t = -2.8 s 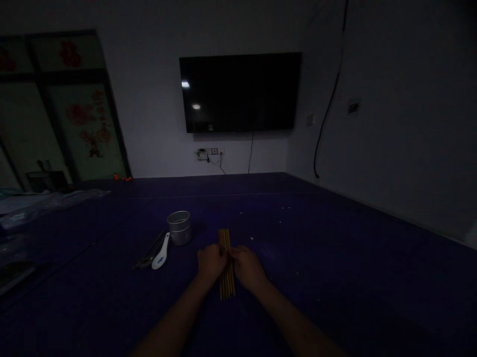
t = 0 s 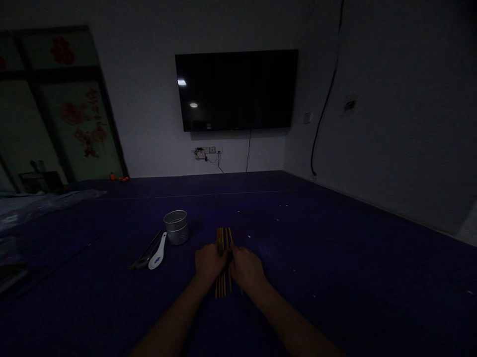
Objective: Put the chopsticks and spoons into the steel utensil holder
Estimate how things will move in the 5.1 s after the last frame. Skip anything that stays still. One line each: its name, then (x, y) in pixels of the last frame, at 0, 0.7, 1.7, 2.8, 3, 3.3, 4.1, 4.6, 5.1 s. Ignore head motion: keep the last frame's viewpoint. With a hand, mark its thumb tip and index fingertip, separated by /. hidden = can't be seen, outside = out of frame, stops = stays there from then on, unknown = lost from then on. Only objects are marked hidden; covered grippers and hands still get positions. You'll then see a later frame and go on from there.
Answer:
right hand: (236, 260)/(230, 250) (231, 260)/(222, 245) (231, 257)/(220, 248) stops

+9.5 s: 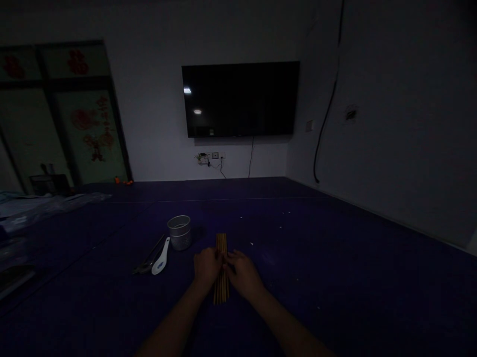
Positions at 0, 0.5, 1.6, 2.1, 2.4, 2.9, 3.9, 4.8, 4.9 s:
white ceramic soup spoon: (162, 259) (162, 259) (159, 244) (213, 246) (230, 249) (235, 256) (234, 260) stops
short metal spoon: (151, 258) (151, 258) (151, 258) (151, 258) (151, 258) (151, 258) (161, 248) (170, 233) (171, 231)
left hand: (221, 253)/(218, 258) (191, 231)/(191, 230) (164, 241)/(161, 241) (218, 244)/(219, 237) (231, 254)/(231, 248) (208, 241)/(209, 238) (160, 248)/(156, 249) unknown
right hand: (226, 266)/(219, 260) (228, 262)/(222, 255) (230, 258)/(225, 252) (227, 260)/(220, 250) (233, 258)/(222, 255) (239, 255)/(235, 262) (238, 262)/(240, 267) (238, 259)/(237, 261) (238, 258)/(237, 259)

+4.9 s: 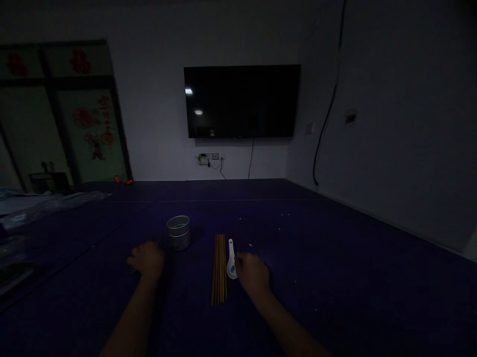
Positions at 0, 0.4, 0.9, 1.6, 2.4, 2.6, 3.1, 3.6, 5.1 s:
short metal spoon: (170, 231) (175, 223) (221, 242) (243, 250) (244, 254) stops
left hand: (152, 248)/(154, 248) (174, 227)/(175, 224) (222, 243)/(219, 240) (218, 244)/(215, 251) (238, 275)/(236, 260) (240, 279)/(236, 260) (240, 278)/(236, 260) (239, 277)/(236, 260) (148, 253)/(145, 252)
right hand: (237, 259)/(235, 260) (235, 253)/(231, 251) (224, 254)/(219, 259) (244, 252)/(241, 256) (244, 254)/(243, 259) (244, 255)/(244, 260) (245, 256)/(245, 260) (245, 257)/(244, 261) (247, 243)/(242, 242)

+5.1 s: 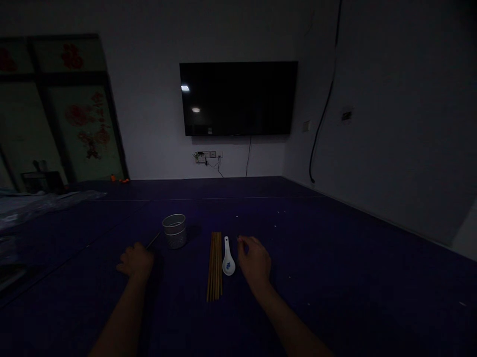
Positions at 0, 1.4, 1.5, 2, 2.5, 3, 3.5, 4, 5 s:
long metal spoon: (147, 248) (180, 215) (203, 221) (239, 239) (245, 237) (239, 235) (251, 242) (249, 249) (249, 251)
left hand: (144, 252)/(141, 251) (172, 231)/(176, 217) (189, 236)/(197, 222) (227, 255)/(234, 241) (237, 266)/(233, 254) (233, 261)/(227, 254) (222, 249)/(218, 250) (212, 245)/(212, 249) (213, 248)/(213, 250)
right hand: (242, 240)/(238, 240) (237, 240)/(231, 241) (230, 242)/(225, 243) (232, 239)/(228, 254) (248, 231)/(240, 242) (233, 238)/(229, 235) (250, 242)/(248, 250) (249, 252)/(252, 258) (250, 257)/(254, 256)

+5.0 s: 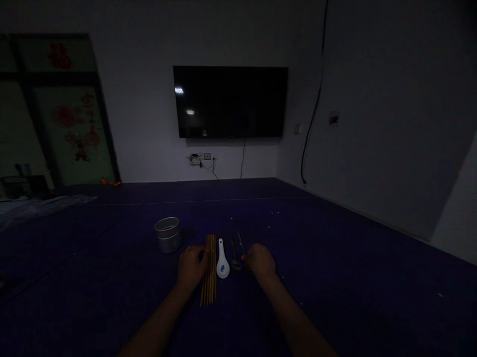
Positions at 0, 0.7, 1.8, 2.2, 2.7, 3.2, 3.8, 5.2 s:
steel utensil holder: (168, 235) (168, 235) (168, 234) (168, 233) (197, 229) (226, 239) (263, 233) (263, 236)
left hand: (207, 251)/(208, 254) (207, 251)/(208, 255) (179, 236)/(145, 231) (179, 238)/(148, 232) (205, 241)/(180, 222) (226, 260)/(209, 229) (206, 248)/(207, 247) (206, 253)/(206, 256)
right hand: (245, 259)/(249, 258) (244, 254)/(247, 255) (246, 251)/(242, 246) (243, 246)/(239, 242) (220, 250)/(225, 232) (221, 247)/(235, 226) (254, 234)/(269, 231) (229, 245)/(229, 251)

